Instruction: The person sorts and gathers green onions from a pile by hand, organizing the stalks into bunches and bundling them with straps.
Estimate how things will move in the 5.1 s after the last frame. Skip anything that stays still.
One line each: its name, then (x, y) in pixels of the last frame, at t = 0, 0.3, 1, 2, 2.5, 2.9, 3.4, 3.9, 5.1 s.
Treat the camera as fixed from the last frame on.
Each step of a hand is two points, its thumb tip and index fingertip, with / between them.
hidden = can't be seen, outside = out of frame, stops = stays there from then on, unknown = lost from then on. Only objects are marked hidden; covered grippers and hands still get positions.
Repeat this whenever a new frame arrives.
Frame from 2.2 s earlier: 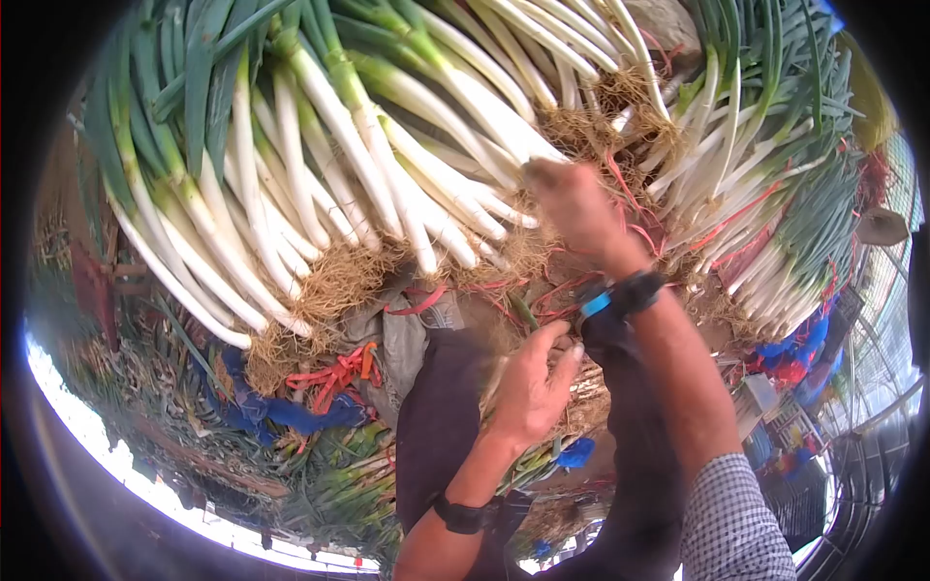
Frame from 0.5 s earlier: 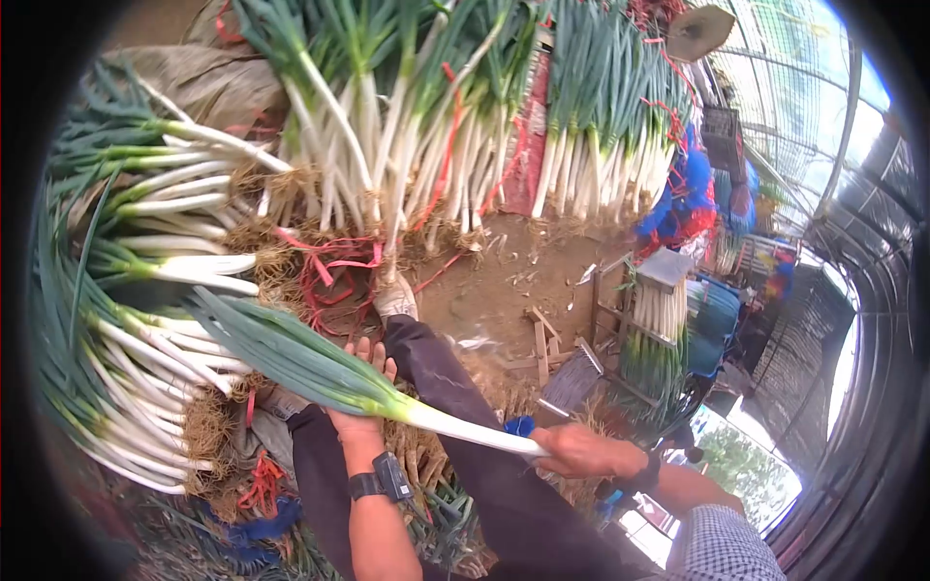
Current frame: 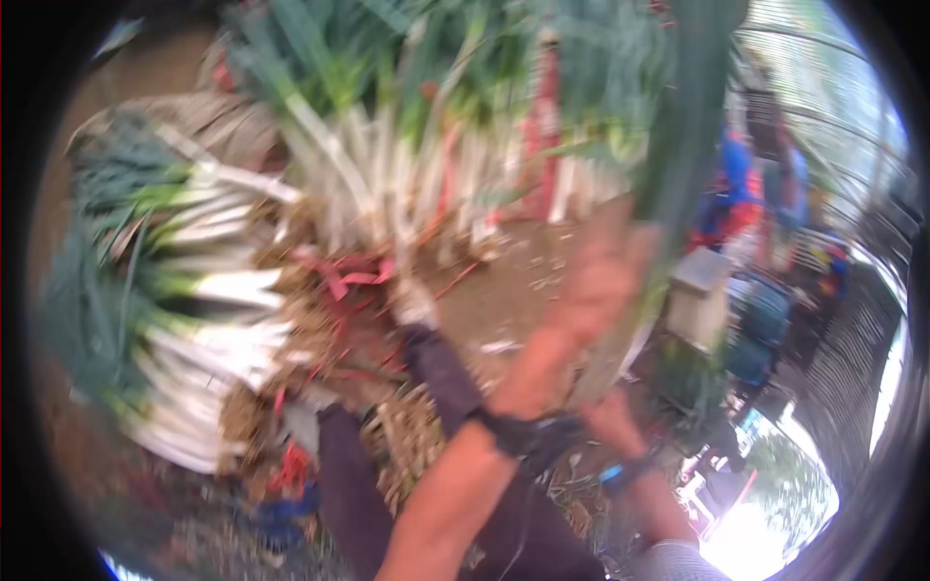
thick green onion: (666, 232) (544, 138) hidden hidden hidden hidden hidden hidden hidden
small bunch of green onions: (158, 329) (158, 329) (156, 333) (176, 312) (183, 301) (195, 306) (234, 362) (299, 382) (439, 288)
green onion with tan stalk: hidden hidden hidden (155, 327) (154, 315) (178, 313) (156, 294) stops
left hand: (645, 241)/(635, 198) (466, 343)/(461, 327) (258, 382)/(264, 378) (206, 405)/(191, 400) (188, 327)/(189, 334) (226, 336)/(227, 342) (258, 345)/(293, 317) (300, 375)/(328, 355) (388, 227)/(426, 213)
right hand: (581, 402)/(581, 388) (599, 259)/(612, 250) (262, 378)/(268, 371) (261, 362)/(263, 340) (253, 333)/(255, 317) (292, 334)/(294, 311) (408, 420)/(391, 403) (489, 482)/(503, 450) (545, 451)/(556, 422)

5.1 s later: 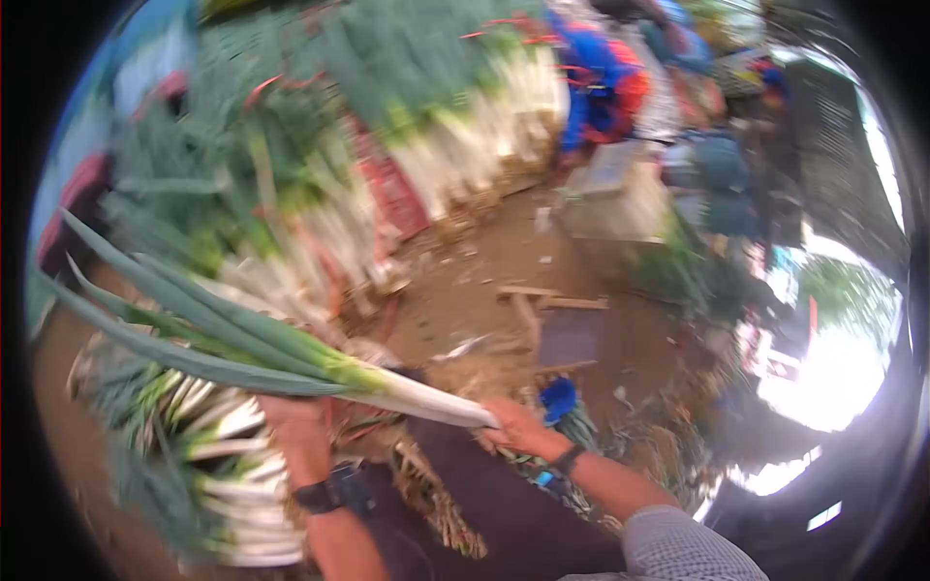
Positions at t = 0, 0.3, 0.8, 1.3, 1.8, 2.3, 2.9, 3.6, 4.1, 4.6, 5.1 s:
small bunch of green onions: (312, 363) (447, 140) hidden hidden hidden hidden hidden hidden hidden hidden hidden
green onion with tan stalk: (194, 454) (194, 454) (194, 454) (194, 454) (195, 461) (205, 435) (197, 443) stops
long green onion: hidden hidden hidden (242, 481) (242, 481) (242, 481) (242, 481) (242, 481) (242, 481) (233, 472) (288, 477)
left hand: (249, 355)/(266, 330) (377, 171)/(394, 148) (368, 443)/(369, 440) (348, 484)/(350, 474) (322, 481)/(321, 473) (300, 487)/(299, 479) (294, 478)/(294, 472) (289, 482)/(286, 476) (288, 486)/(286, 479) (286, 485)/(284, 479) (272, 497)/(269, 464)
right hand: (484, 434)/(479, 405) (523, 292)/(535, 266) (458, 371)/(460, 356) (330, 437)/(332, 423) (251, 468)/(247, 454) (255, 433)/(252, 424) (268, 425)/(270, 419) (282, 463)/(277, 456) (252, 436)/(252, 426) (270, 445)/(268, 432) (374, 467)/(371, 447)

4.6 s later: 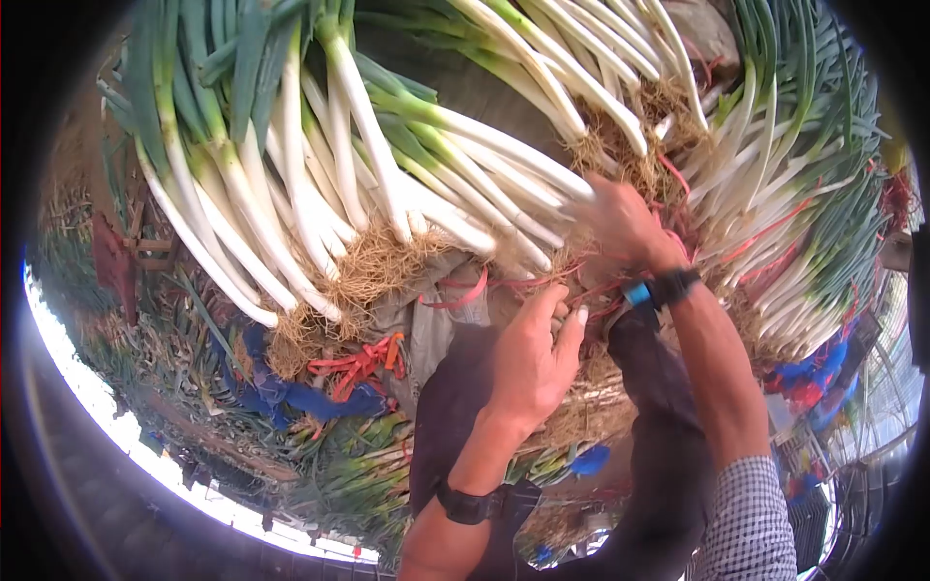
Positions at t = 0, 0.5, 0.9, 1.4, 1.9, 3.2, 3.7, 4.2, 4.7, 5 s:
long green onion: (433, 115) (636, 330) (852, 405) hidden hidden hidden hidden hidden hidden hidden
thick green onion with brown sheath: hidden hidden hidden hidden hidden hidden (443, 171) (435, 176) (477, 204) (542, 260)
left hand: (582, 315)/(563, 290) (515, 279)/(576, 238) (872, 421)/(867, 386) (645, 373)/(630, 359) (568, 351)/(556, 334) (582, 318)/(570, 292) (524, 259)/(513, 247) (493, 286)/(489, 271) (467, 299)/(469, 275) (479, 288)/(480, 275)
right hand: (569, 211)/(586, 198) (708, 459)/(708, 431) (709, 477)/(707, 472) (743, 367)/(741, 358) (521, 220)/(538, 196) (589, 164)/(592, 153) (554, 202)/(553, 203) (525, 229)/(536, 219) (597, 296)/(614, 283) (641, 374)/(658, 361)

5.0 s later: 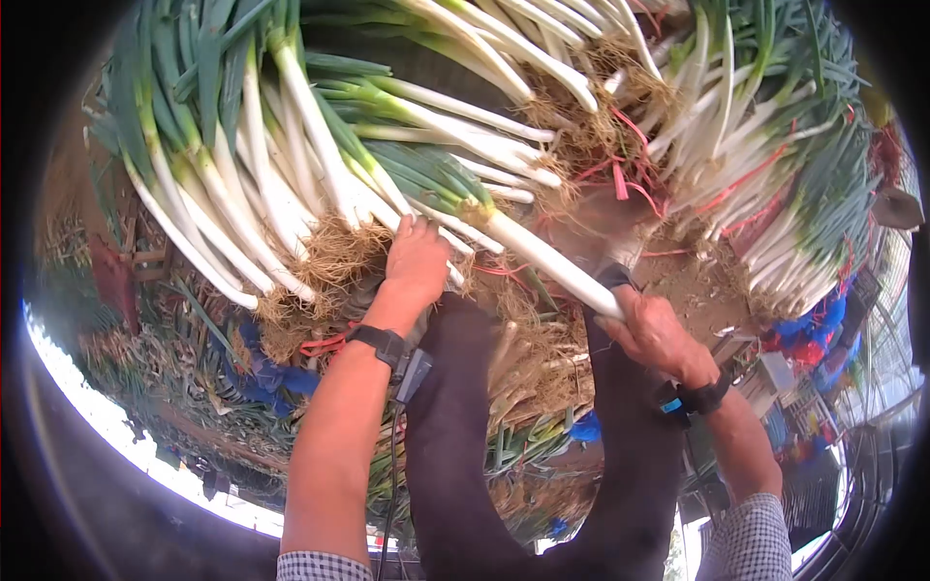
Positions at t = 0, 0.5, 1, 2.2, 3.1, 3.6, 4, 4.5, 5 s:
thick green onion with brown sheath: (480, 215) (622, 343) (747, 368) hidden hidden hidden hidden hidden hidden
pair of green onions: hidden hidden hidden (388, 146) (389, 173) (386, 172) (395, 175) hidden hidden
left hand: (441, 254)/(442, 242) (472, 249)/(519, 237) (826, 319)/(819, 299) (521, 317)/(510, 299) (549, 301)/(543, 280) (520, 291)/(510, 271) (424, 221)/(443, 212) (411, 208)/(439, 195) (452, 239)/(444, 235)
right hand: (605, 325)/(622, 311) (688, 467)/(701, 450) (663, 473)/(666, 462) (482, 215)/(490, 209) (487, 202)/(486, 195) (475, 198)/(477, 190) (463, 195)/(465, 195) (475, 200)/(467, 201) (457, 201)/(458, 196)

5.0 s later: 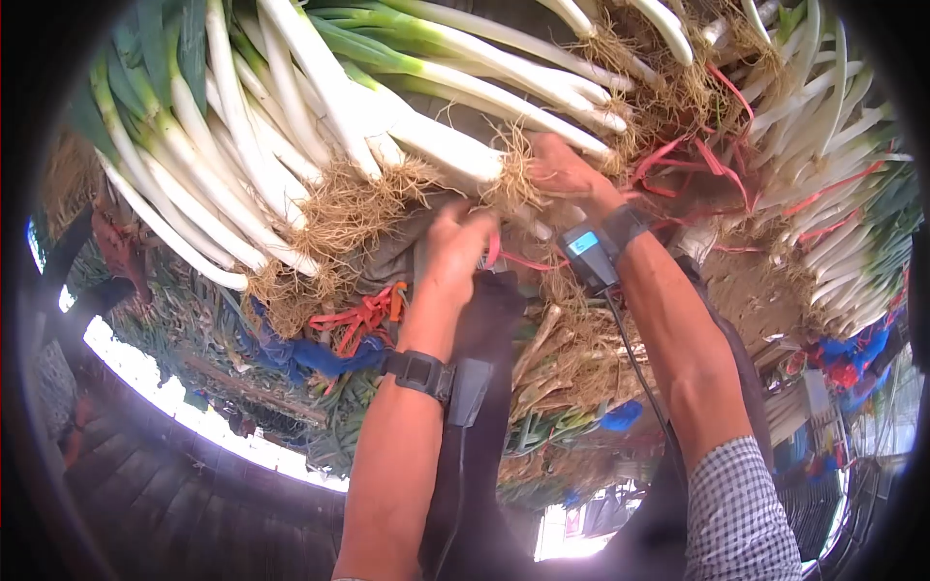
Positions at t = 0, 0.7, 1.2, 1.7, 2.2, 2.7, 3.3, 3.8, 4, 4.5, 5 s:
pair of green onions: hidden (435, 128) (724, 348) (744, 426) hidden hidden hidden hidden hidden hidden hidden
bunch of thick green onions: (288, 17) (288, 17) (288, 17) (288, 17) (288, 17) (288, 17) (288, 17) outside outside outside hidden
left hand: (490, 211)/(480, 202) (525, 220)/(520, 209) (648, 305)/(687, 300) (758, 383)/(780, 375) unknown
right hand: (499, 161)/(501, 153) (594, 216)/(595, 192) (774, 453)/(759, 451) (714, 516)/(712, 494) (794, 461)/(787, 450) (768, 387)/(766, 370) (411, 218)/(435, 193) (356, 93)/(375, 81) (345, 94)/(365, 87) (369, 139)/(417, 117) (699, 534)/(722, 468)

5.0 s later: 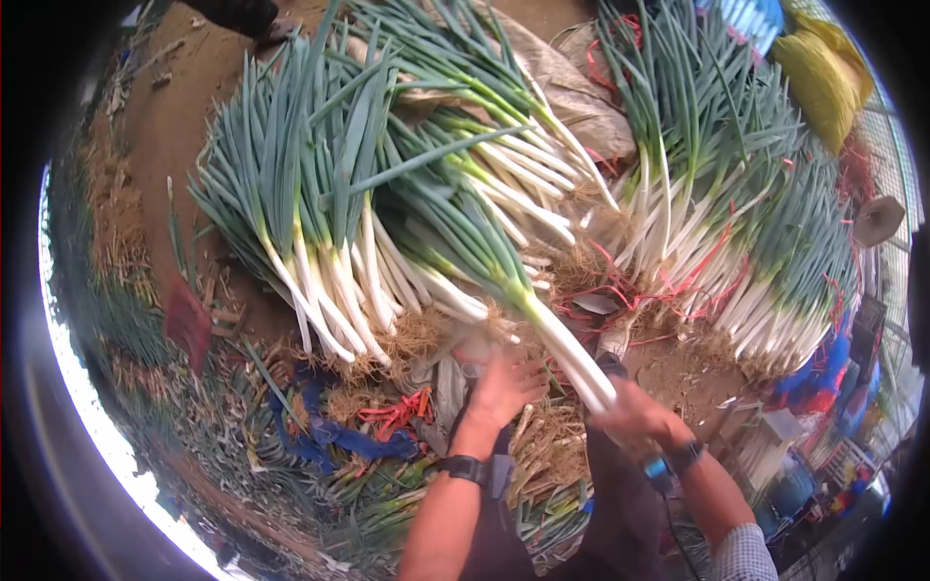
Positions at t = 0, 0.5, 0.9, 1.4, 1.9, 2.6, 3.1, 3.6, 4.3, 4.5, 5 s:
bunch of thick green onions: (509, 283) (624, 386) (686, 394) (842, 351) hidden hidden hidden hidden hidden hidden hidden
pair of long green onions: (267, 244) (267, 244) (267, 244) (267, 244) (267, 244) (267, 244) (271, 246) (289, 246) (314, 238) (339, 194) (454, 169)
large green onion: hidden hidden hidden hidden hidden (344, 252) (344, 252) (344, 252) (332, 276) (315, 255) (328, 252)
left hand: (497, 343)/(538, 351) (583, 364)/(619, 355) (665, 350)/(673, 346) (831, 378)/(822, 362) (604, 398)/(597, 392) (394, 403)/(399, 401) (355, 336)/(355, 338) (318, 353)/(303, 339) (356, 339)/(359, 329) (351, 342)/(351, 334) (381, 344)/(398, 334)
right hand: (593, 420)/(597, 396) (675, 523)/(689, 503) (668, 532)/(680, 516) (767, 424)/(773, 416) (679, 434)/(683, 424) (536, 422)/(541, 413) (443, 378)/(450, 375) (337, 319)/(347, 318) (354, 318)/(367, 305) (395, 275)/(401, 273) (540, 246)/(551, 235)

